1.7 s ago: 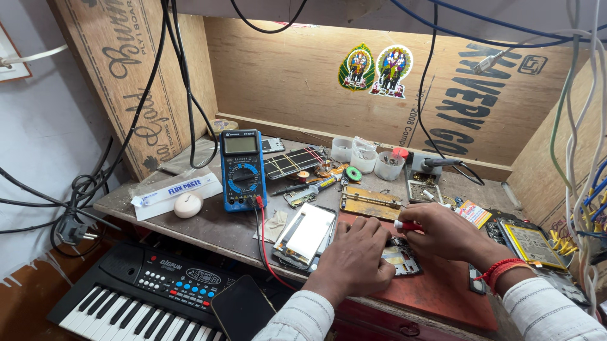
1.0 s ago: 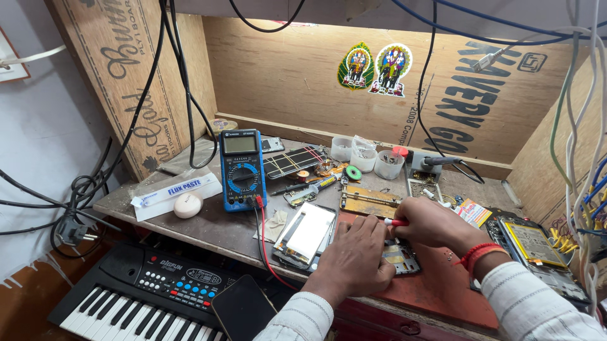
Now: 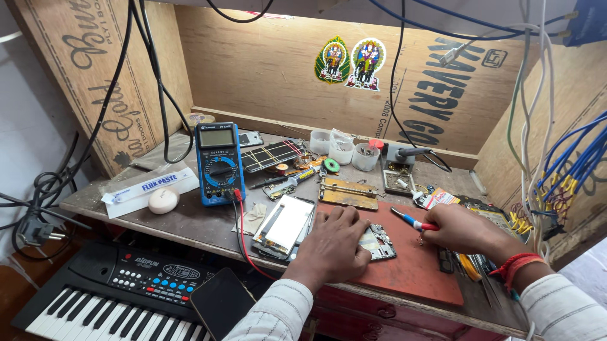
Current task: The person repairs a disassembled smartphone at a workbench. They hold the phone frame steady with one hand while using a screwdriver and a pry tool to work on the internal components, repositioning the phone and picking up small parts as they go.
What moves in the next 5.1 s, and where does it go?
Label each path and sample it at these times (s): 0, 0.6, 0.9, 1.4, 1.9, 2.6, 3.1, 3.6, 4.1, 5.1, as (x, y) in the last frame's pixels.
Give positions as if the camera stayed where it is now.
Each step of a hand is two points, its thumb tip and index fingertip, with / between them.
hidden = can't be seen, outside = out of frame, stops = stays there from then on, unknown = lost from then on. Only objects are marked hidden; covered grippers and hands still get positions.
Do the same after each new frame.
red precision screwdriver: (429, 226) (428, 213) (415, 218) (421, 217) (420, 219) (412, 220) (400, 227) (391, 228) (392, 234) (405, 226)
left hand: (362, 252)/(364, 224) (360, 252)/(359, 232) (360, 251)/(360, 220) (360, 251)/(367, 224) (364, 252)/(368, 243) stops
right hand: (426, 236)/(431, 236) (445, 187)/(431, 205) (402, 207)/(410, 206) (400, 211)/(403, 207) (395, 217)/(402, 217) (385, 225)/(393, 214) (391, 245)/(382, 223) (390, 242)/(381, 221) (390, 241)/(383, 223) (390, 240)/(393, 223)

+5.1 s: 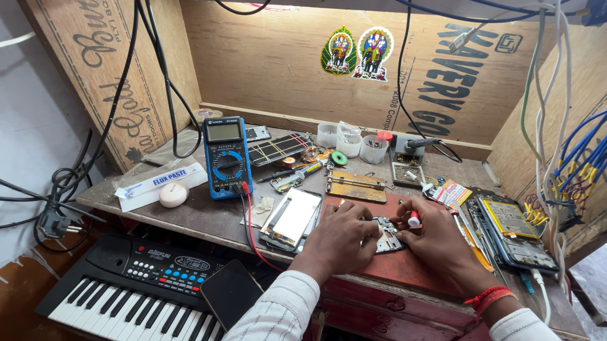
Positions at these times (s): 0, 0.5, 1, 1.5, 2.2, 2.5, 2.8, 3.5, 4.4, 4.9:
red precision screwdriver: (414, 218) (416, 212) (410, 213) (407, 214) (421, 211) (436, 214) (426, 224) (425, 226) (432, 224) (432, 220)
left hand: (374, 242)/(375, 239) (374, 242)/(374, 240) (372, 244)/(374, 241) (373, 241)/(375, 240) (368, 244)/(373, 223) stops
right hand: (398, 233)/(401, 215) (396, 233)/(402, 211) (387, 235)/(398, 205) (391, 228)/(395, 203) (404, 204)/(403, 197) (415, 206)/(408, 213) (403, 224)/(407, 225) (403, 226)/(407, 226) (411, 220)/(410, 225) (411, 209)/(406, 204)

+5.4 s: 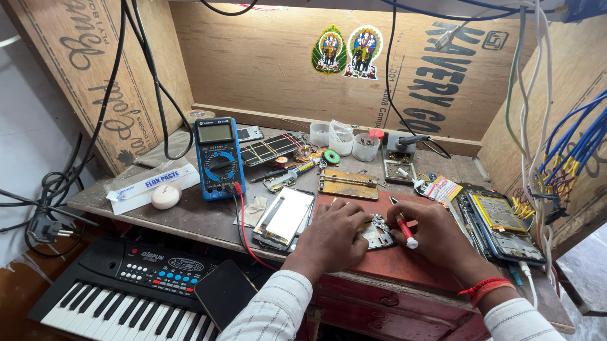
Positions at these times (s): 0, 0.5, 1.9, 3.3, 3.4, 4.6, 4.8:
red precision screwdriver: (404, 228) (405, 230) (419, 210) (417, 229) (415, 231) (399, 252) (399, 253)
right hand: (393, 234)/(390, 220) (392, 236)/(392, 221) (400, 207)/(396, 199) (394, 229)/(394, 224) (392, 230)/(394, 226) (386, 248)/(384, 234) (385, 249)/(383, 236)

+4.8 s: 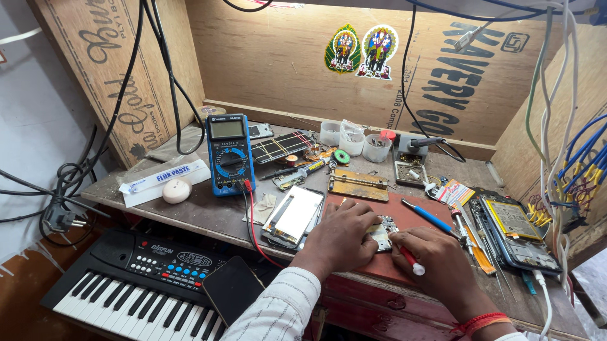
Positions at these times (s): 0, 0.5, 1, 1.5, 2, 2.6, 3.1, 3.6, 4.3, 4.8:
red precision screwdriver: (408, 256) (408, 256) (404, 259) (409, 255) (422, 233) (385, 199) (420, 194) (448, 205) (464, 221) (468, 218)
small dark circuit board: hidden hidden hidden hidden hidden hidden (402, 207) (407, 220) stops
left hand: (369, 240)/(376, 224) (368, 241)/(375, 224) (369, 242)/(377, 226) (368, 242)/(376, 222) (369, 240)/(369, 195) (371, 241)/(369, 186) (368, 240)/(369, 196) (369, 241)/(373, 221) (369, 242)/(376, 220) (367, 242)/(370, 213)
right hand: (394, 252)/(392, 238) (394, 253)/(393, 238) (396, 250)/(393, 234) (393, 249)/(395, 236) (406, 218)/(406, 207) (368, 210)/(376, 192) (403, 201)/(404, 186) (428, 186)/(426, 187) (463, 203)/(441, 196) (445, 195)/(445, 213)

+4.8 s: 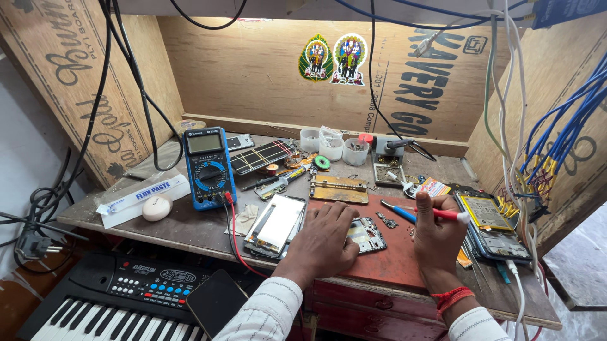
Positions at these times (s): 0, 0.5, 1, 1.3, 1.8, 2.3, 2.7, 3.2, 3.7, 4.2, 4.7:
red precision screwdriver: (444, 214) (414, 212) (414, 211) (418, 205) (424, 194) (410, 222) (408, 243) (408, 243) (408, 243) (414, 249) (438, 276)
blue-handled pry tool: (403, 213) (403, 213) (403, 213) (403, 213) (403, 213) (403, 213) (403, 213) (399, 209) (429, 182) (434, 222) (458, 242)
right hand: (420, 193)/(423, 211) (385, 204)/(393, 212) (390, 203)/(388, 208) (432, 197)/(420, 227) (403, 198)/(420, 183) (403, 234)/(411, 208) (422, 209)/(425, 206) (403, 215)/(403, 213) (425, 185)/(438, 176) (414, 236)/(427, 226) (431, 244)/(445, 235)

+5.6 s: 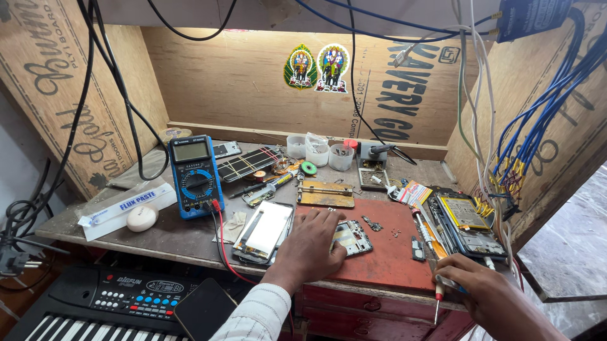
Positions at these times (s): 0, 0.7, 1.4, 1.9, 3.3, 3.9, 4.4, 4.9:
red precision screwdriver: (439, 294) (427, 254) (432, 249) hidden (431, 250) stops
blue-handled pry tool: (453, 283) (447, 241) (440, 250) (410, 208) (375, 203) (389, 203) (375, 205) (381, 199)
right hand: (472, 299)/(435, 271) (424, 243)/(432, 236) (415, 254)/(426, 242) (434, 180)/(406, 200) (369, 206)/(372, 199) (380, 203)/(384, 196) (368, 209)/(370, 201) (374, 201)/(377, 198)

